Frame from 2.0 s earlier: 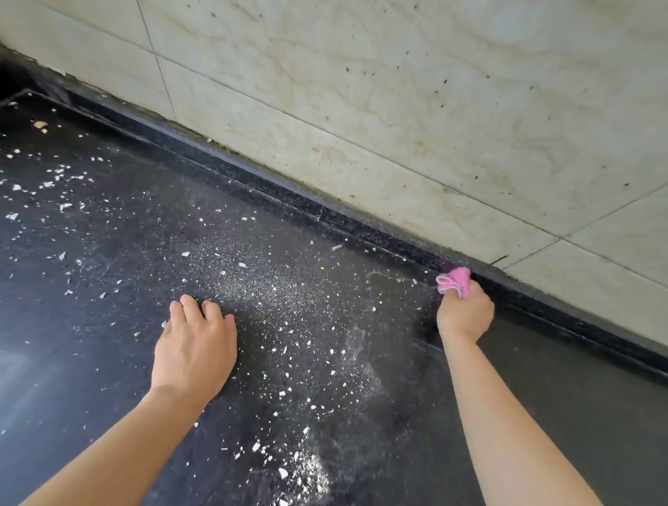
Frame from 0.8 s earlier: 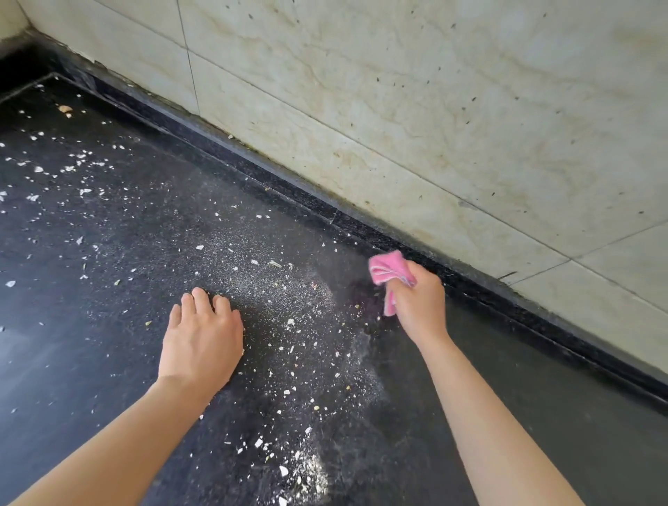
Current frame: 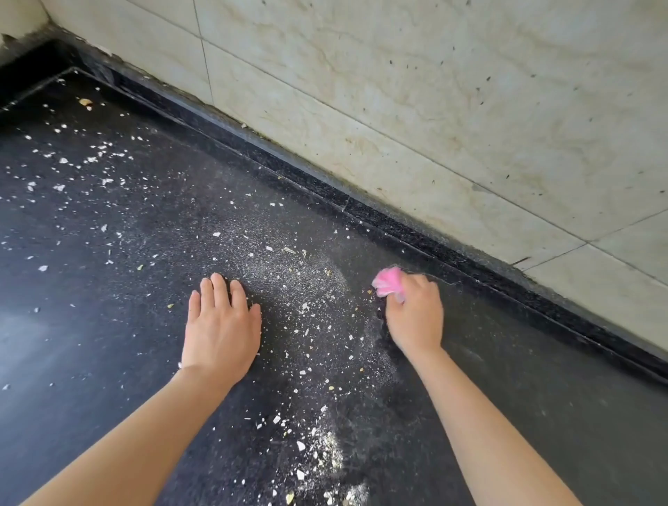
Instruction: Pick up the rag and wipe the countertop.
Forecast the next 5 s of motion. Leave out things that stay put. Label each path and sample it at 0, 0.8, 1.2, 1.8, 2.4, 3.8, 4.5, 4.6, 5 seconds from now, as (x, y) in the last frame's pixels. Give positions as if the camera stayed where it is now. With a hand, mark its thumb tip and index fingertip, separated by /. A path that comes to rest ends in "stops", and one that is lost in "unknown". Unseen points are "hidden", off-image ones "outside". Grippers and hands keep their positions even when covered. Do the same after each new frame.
pink rag: (389, 283) (342, 334) (392, 251) (322, 275) (427, 316) (421, 419) outside outside (286, 488)
left hand: (248, 315)/(224, 293) (178, 333)/(126, 310) (187, 332)/(124, 306) (190, 332)/(126, 305) (146, 413)/(107, 375) (165, 420)/(110, 378) (166, 430)/(113, 380) (171, 430)/(114, 381) (174, 435)/(116, 380)
right hand: (404, 297)/(392, 282) (354, 338)/(331, 313) (395, 262)/(397, 254) (331, 291)/(317, 268) (440, 344)/(412, 314) (419, 450)/(405, 408) outside/(407, 491) outside outside/(293, 455)

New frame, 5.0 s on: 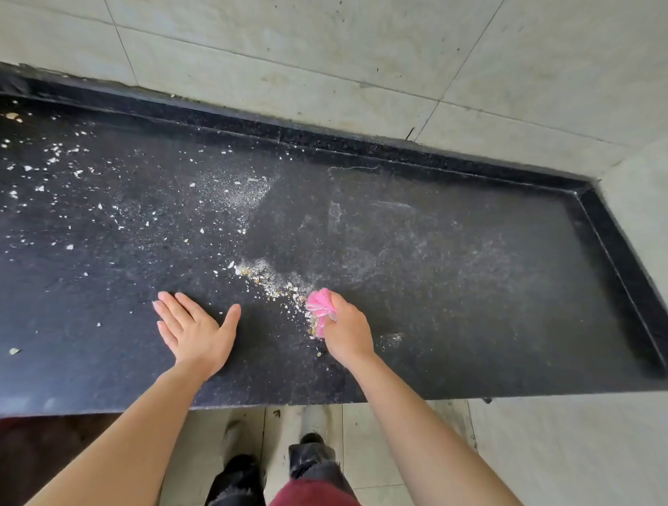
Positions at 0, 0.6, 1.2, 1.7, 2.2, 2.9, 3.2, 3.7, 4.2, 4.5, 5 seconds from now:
pink rag: (320, 309) (388, 337) (351, 342) (235, 329) (312, 280) (260, 255) (258, 219) (101, 244) outside outside outside
left hand: (236, 305)/(176, 295) (239, 304)/(176, 295) (217, 311)/(180, 292) (209, 312)/(181, 292) (206, 316)/(182, 292) (152, 287)/(125, 271) (125, 279)/(136, 290) (14, 304)/(19, 309) outside outside outside
right hand: (330, 321)/(317, 293) (387, 353)/(380, 330) (359, 361)/(346, 329) (245, 344)/(236, 318) (317, 290)/(312, 274) (271, 262)/(259, 243) (269, 220)/(248, 217) (112, 241)/(90, 250) outside outside outside

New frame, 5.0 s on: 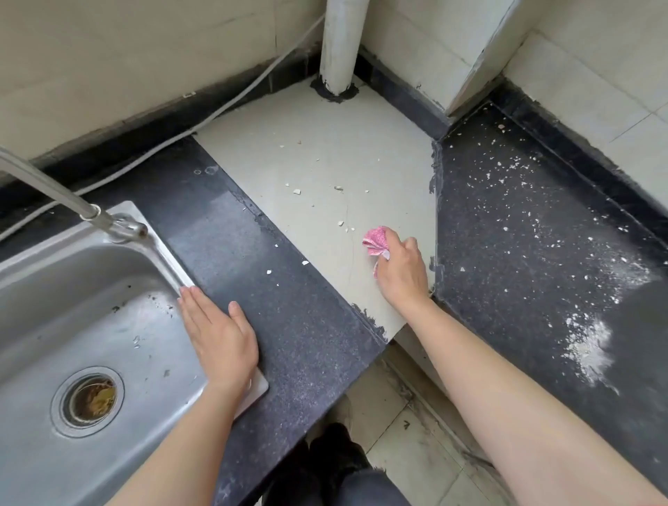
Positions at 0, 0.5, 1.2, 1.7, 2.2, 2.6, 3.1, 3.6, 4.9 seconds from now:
pink rag: (377, 243) (343, 304) (267, 281) (254, 251) (312, 181) (247, 199) (259, 167) (311, 124) (260, 93)
left hand: (229, 304)/(190, 289) (225, 302)/(188, 287) (214, 309)/(191, 291) (204, 285)/(176, 270) (204, 245)/(182, 230) (202, 247)/(181, 232) (215, 238)/(197, 215) (208, 166)/(188, 155) (207, 168)/(187, 154)
right hand: (382, 253)/(378, 226) (365, 316)/(340, 299) (279, 300)/(263, 265) (268, 262)/(246, 226) (318, 190)/(310, 164) (256, 205)/(245, 185) (273, 175)/(255, 150) (314, 134)/(306, 111) (265, 85)/(272, 84)

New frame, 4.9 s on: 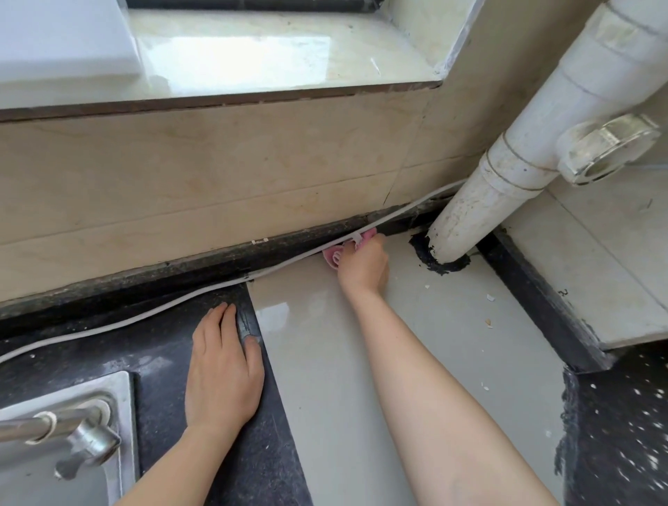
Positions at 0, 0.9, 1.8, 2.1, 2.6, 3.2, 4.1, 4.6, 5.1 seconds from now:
pink rag: (347, 248) (437, 274) (440, 274) (400, 239) (394, 256) (465, 275) (523, 356) (482, 314) (592, 483)
left hand: (247, 336)/(231, 308) (246, 339)/(229, 310) (247, 335)/(227, 310) (254, 324)/(228, 307) (253, 322)/(227, 306) (337, 320)/(319, 298) (355, 344)/(345, 330) (365, 432)/(332, 386) (368, 432)/(332, 387)
right hand: (356, 244)/(364, 240) (436, 276)/(442, 273) (446, 287)/(445, 274) (404, 250)/(405, 241) (414, 259)/(400, 246) (471, 281)/(463, 276) (552, 368)/(512, 346) (505, 319)/(474, 309) (629, 493)/(572, 482)

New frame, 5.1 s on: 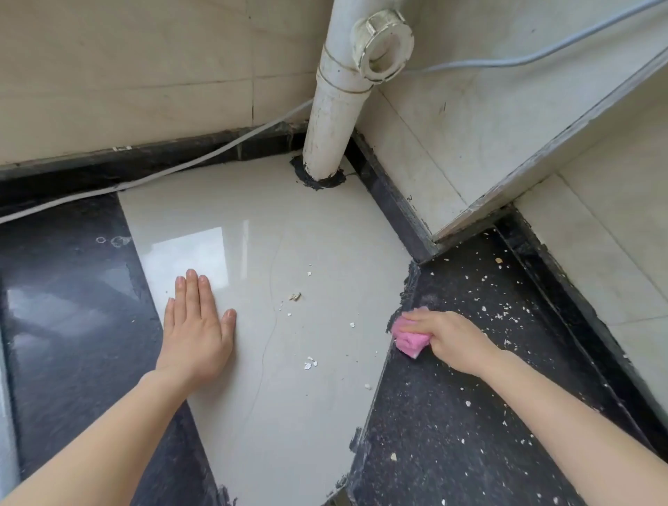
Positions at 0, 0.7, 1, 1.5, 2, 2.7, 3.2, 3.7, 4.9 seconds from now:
pink rag: (410, 335) (335, 314) (411, 366) (260, 322) (371, 374) (424, 460) (405, 480) (374, 339) (480, 430)
left hand: (227, 306)/(197, 275) (228, 307)/(198, 275) (229, 318)/(200, 283) (228, 330)/(200, 294) (227, 331)/(202, 295) (213, 349)/(203, 310) (210, 367)/(205, 321) (348, 386)/(333, 342) (363, 373)/(349, 350)
right hand: (433, 338)/(397, 336) (357, 316)/(327, 310) (420, 358)/(403, 371) (279, 316)/(256, 317) (392, 372)/(360, 372) (445, 466)/(412, 470) (432, 495)/(393, 476) (394, 341)/(365, 326) (513, 443)/(468, 409)

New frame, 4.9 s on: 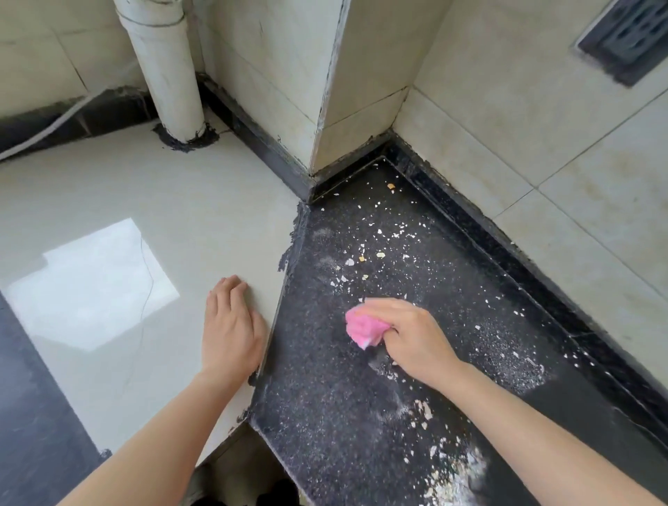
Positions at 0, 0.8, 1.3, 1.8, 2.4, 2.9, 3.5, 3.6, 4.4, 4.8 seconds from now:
pink rag: (365, 328) (383, 333) (312, 260) (379, 278) (346, 210) (360, 256) (351, 185) (359, 196) (377, 174) (379, 171)
left hand: (250, 308)/(241, 294) (272, 266)/(260, 243) (270, 267)/(259, 243) (284, 250)/(278, 230) (302, 221)/(292, 203) stops
right hand: (396, 330)/(351, 312) (412, 339)/(386, 349) (331, 276)/(305, 261) (403, 272)/(370, 280) (355, 202)/(357, 210) (374, 248)/(367, 259) (355, 182)/(347, 192) (363, 193)/(365, 207) (388, 175)/(388, 182) (384, 170)/(383, 177)

